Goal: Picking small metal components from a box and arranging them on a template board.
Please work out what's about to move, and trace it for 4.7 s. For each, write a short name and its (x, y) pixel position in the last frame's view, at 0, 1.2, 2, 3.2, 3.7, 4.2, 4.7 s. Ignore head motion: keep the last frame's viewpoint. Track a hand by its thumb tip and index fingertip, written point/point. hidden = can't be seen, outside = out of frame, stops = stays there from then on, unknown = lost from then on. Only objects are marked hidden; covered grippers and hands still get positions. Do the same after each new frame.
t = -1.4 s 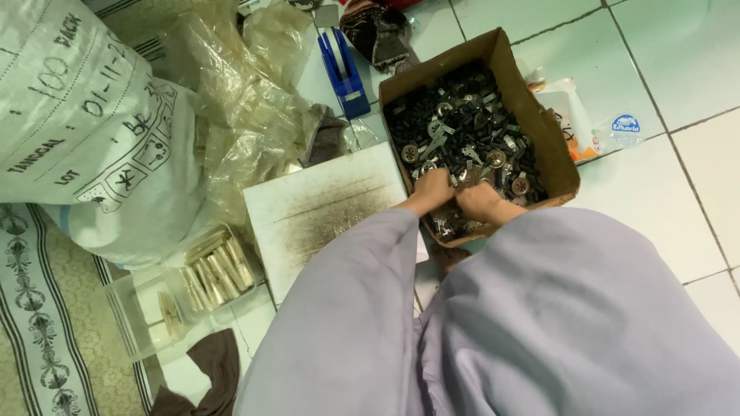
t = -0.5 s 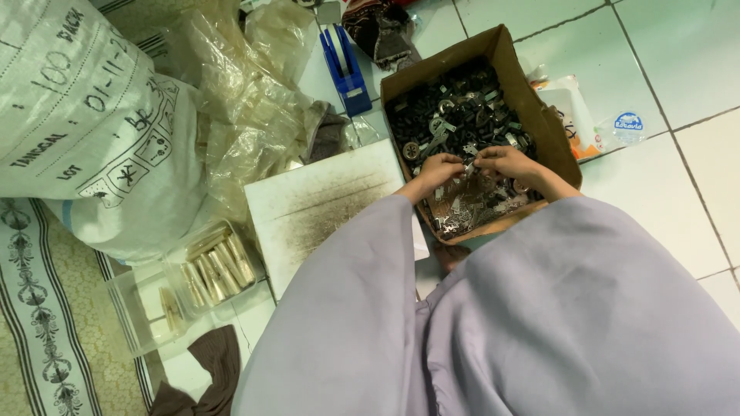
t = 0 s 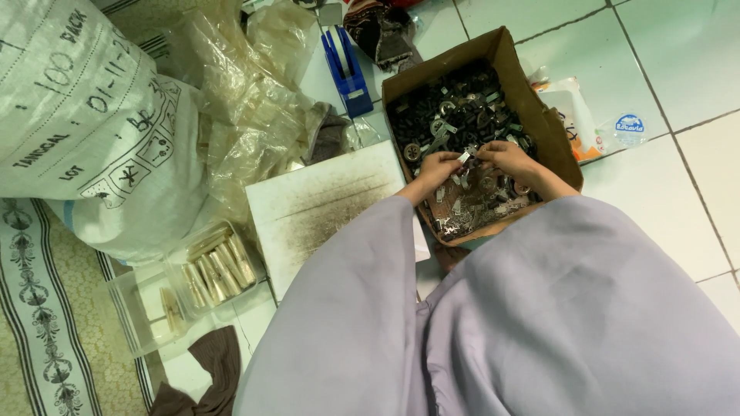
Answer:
left hand: (465, 161)/(461, 155) (464, 159)/(463, 158) (469, 164)/(470, 165) (442, 158)/(444, 160) (449, 161)/(458, 166) (456, 149)/(466, 147) (446, 145)/(453, 146)
right hand: (476, 153)/(476, 155) (469, 153)/(471, 154) (480, 156)/(474, 159) (458, 167)/(452, 153) (461, 162)/(459, 158) (473, 160)/(467, 155) (469, 164)/(461, 158)

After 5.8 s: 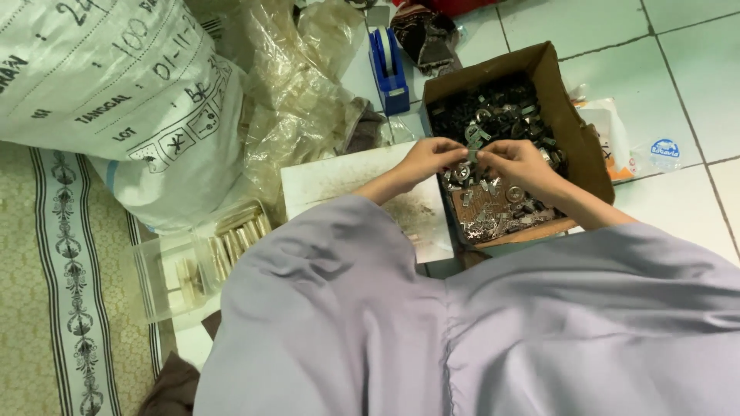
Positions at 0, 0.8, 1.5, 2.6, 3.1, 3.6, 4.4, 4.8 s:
small flat silver metal piece: (473, 155) (405, 156) (404, 153) (418, 162) stops
left hand: (470, 153)/(467, 149) (396, 159)/(397, 155) (397, 159)/(394, 152) (488, 209)/(492, 199) (477, 205)/(477, 203) (477, 218)/(482, 215) (492, 218)/(484, 209) (512, 170)/(506, 167)
right hand: (479, 157)/(475, 160) (410, 156)/(412, 150) (415, 154)/(413, 147) (535, 219)/(532, 197) (517, 219)/(513, 206) (505, 229)/(513, 220) (503, 220)/(510, 219) (533, 159)/(529, 163)

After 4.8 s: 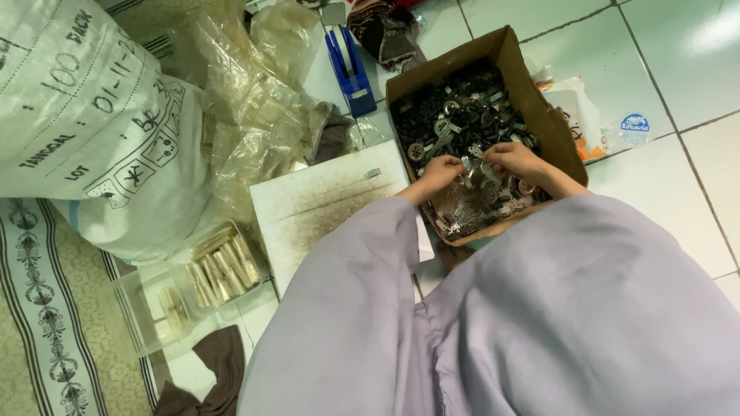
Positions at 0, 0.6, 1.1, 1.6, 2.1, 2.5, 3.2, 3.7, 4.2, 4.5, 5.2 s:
small tapered silver metal piece: (468, 165) (466, 159) (397, 151) (332, 172) (329, 177) (336, 173) (340, 180) (344, 185) stops
left hand: (468, 168)/(464, 165) (467, 162)/(461, 158) (400, 148)/(394, 146) (329, 188)/(329, 181) (339, 181)/(335, 164) (344, 178)/(339, 162) (370, 162)/(369, 151) (441, 175)/(445, 170) (461, 193)/(463, 185) (460, 187)/(459, 187) (453, 180)/(453, 179)
right hand: (485, 156)/(483, 160) (470, 147)/(467, 151) (394, 143)/(398, 141) (340, 168)/(341, 163) (340, 167)/(341, 162) (346, 161)/(342, 160) (390, 129)/(382, 125) (470, 162)/(472, 153) (473, 198)/(477, 175) (477, 194)/(473, 176) (473, 166)/(474, 164)

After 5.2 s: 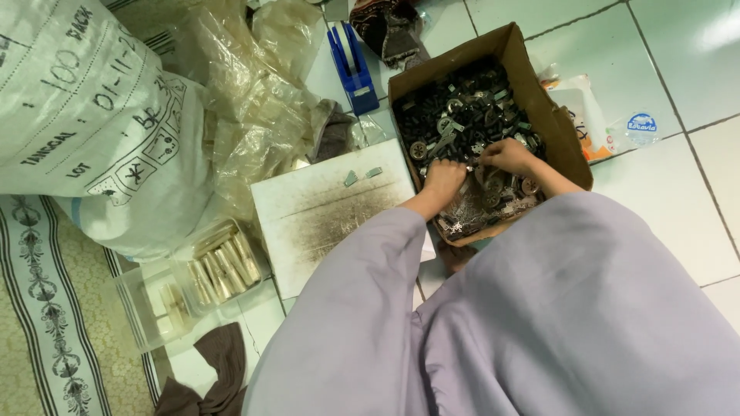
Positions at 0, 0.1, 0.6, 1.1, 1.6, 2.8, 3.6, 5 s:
small triangular silver metal piece: hidden hidden hidden hidden hidden (463, 140) (367, 149) (322, 163)
left hand: (458, 173)/(458, 171) (453, 171)/(457, 165) (475, 163)/(471, 161) (459, 157)/(456, 153) (451, 174)/(453, 168) (457, 143)/(455, 137) (353, 151)/(357, 150) (313, 172)/(306, 163)
right hand: (479, 159)/(480, 157) (479, 158)/(481, 159) (475, 158)/(477, 161) (483, 147)/(482, 148) (484, 156)/(476, 153) (464, 141)/(469, 147) (361, 157)/(362, 153) (348, 160)/(344, 152)

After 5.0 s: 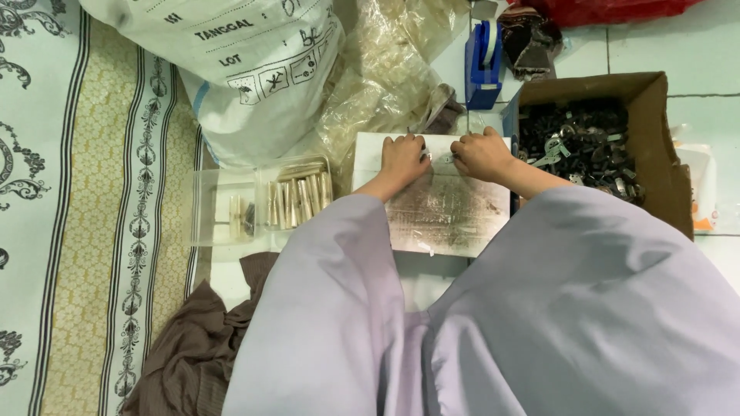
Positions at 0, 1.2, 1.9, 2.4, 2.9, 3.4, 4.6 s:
small triangular silver metal piece: (423, 154) (431, 172) stops
left hand: (425, 157)/(421, 147) (535, 247)/(535, 236) (537, 247)/(545, 243) (531, 247)/(532, 247) (531, 251)/(529, 252) (548, 244)/(544, 236) (556, 243)/(574, 233)
right hand: (459, 158)/(457, 150) (599, 255)/(605, 233) (593, 252)/(597, 251) (596, 257)/(597, 252) (598, 249)/(599, 243) (607, 215)/(612, 215) (605, 217)/(625, 212)

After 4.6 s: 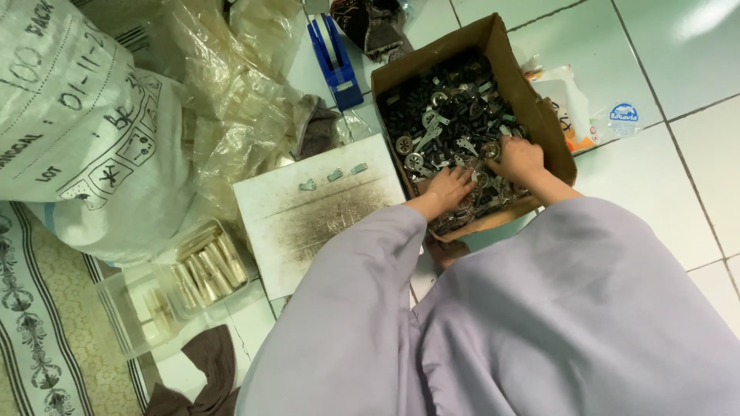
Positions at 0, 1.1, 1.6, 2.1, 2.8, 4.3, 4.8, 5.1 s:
small oblong silver metal piece: hidden hidden (466, 151) (427, 140) (314, 182) (324, 212) stops
left hand: (461, 200)/(474, 183) (461, 171)/(462, 163) (463, 156)/(462, 149) (425, 135)/(424, 133) (322, 179)/(320, 170) (385, 186)/(385, 169) (452, 178)/(456, 160) (459, 186)/(461, 151)
right hand: (488, 161)/(505, 149) (486, 187)/(494, 178) (487, 143)/(491, 143) (431, 139)/(435, 140) (322, 179)/(323, 172) (421, 118)/(425, 117) (502, 174)/(511, 155) (508, 177)/(510, 149)

